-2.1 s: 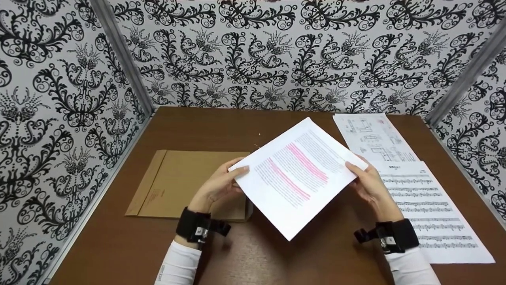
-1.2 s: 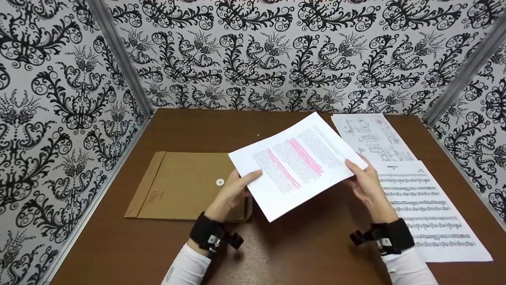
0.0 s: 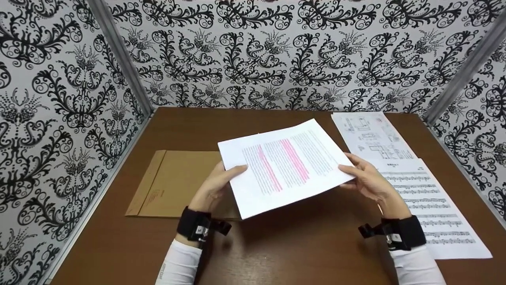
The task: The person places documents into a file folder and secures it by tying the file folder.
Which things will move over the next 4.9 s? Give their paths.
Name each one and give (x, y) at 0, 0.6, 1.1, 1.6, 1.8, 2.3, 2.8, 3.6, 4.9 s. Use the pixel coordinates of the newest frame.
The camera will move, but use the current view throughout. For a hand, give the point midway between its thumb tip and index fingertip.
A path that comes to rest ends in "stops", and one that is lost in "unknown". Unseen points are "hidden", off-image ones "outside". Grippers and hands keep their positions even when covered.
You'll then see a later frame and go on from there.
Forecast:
white text document with pink highlights: (285, 165) (292, 176) (298, 183) (298, 191) (298, 191) (299, 185) (298, 182) (299, 186) (302, 187)
left hand: (249, 165) (254, 171) (258, 176) (259, 180) (259, 180) (252, 176) (242, 175) (247, 184) (247, 190)
right hand: (339, 162) (341, 168) (337, 174) unknown

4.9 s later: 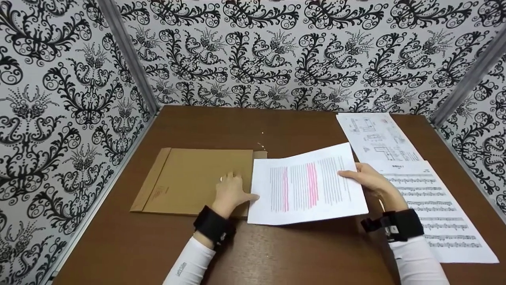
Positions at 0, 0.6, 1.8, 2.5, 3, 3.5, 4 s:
white text document with pink highlights: (305, 187) (305, 182) (305, 182) (304, 182) (303, 181) stops
right hand: (338, 175) (336, 169) (336, 171) (334, 171) (334, 169) (333, 166) (333, 165)

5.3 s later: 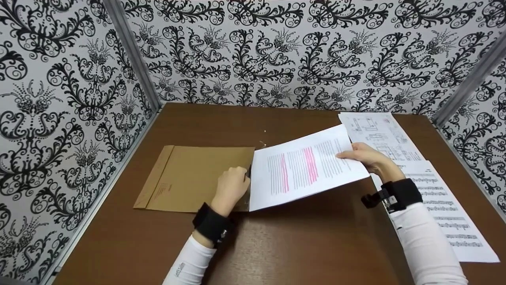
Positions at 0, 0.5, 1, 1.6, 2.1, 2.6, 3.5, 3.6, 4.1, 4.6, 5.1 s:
white text document with pink highlights: (304, 167) (301, 165) (293, 169) (286, 172) (281, 172) (278, 173) (272, 172) (272, 173) (269, 172) (266, 172) (265, 172)
right hand: (336, 159) (333, 159) (322, 164) (307, 167) (297, 167) (290, 167) (280, 168) (279, 168) (274, 167) (270, 168) (268, 169)

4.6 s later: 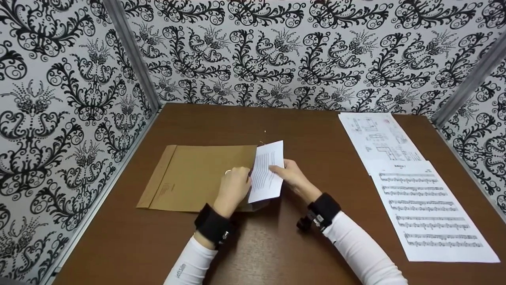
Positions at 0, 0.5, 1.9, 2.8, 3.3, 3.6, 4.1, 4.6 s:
right hand: (271, 168) (268, 169) (275, 176) (271, 174) (270, 172) (270, 175) (269, 177) (263, 178)

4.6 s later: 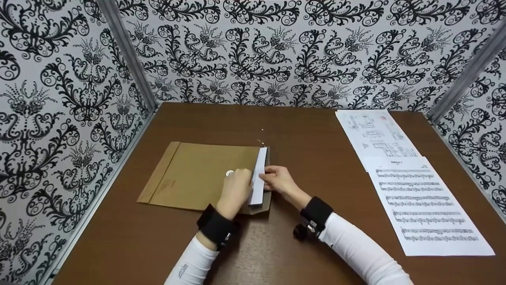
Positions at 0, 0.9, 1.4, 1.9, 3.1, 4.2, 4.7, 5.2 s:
left hand: (250, 183) (248, 182) (247, 181) (248, 180) (247, 179) (252, 191) (274, 192) (303, 216)
right hand: (261, 176) (254, 177) (251, 178) (250, 177) (257, 178) (295, 175) (346, 174) (397, 179)

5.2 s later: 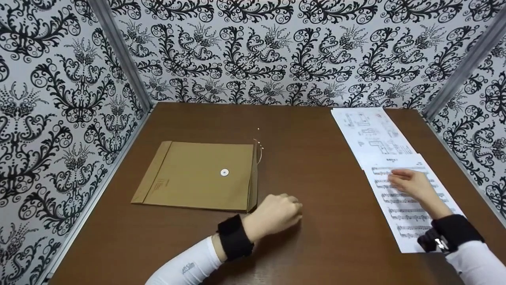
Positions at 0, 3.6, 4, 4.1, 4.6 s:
sheet music pages: (418, 199) hidden (372, 197) (366, 197) (342, 199)
left hand: (299, 215) (302, 226) (300, 224) stops

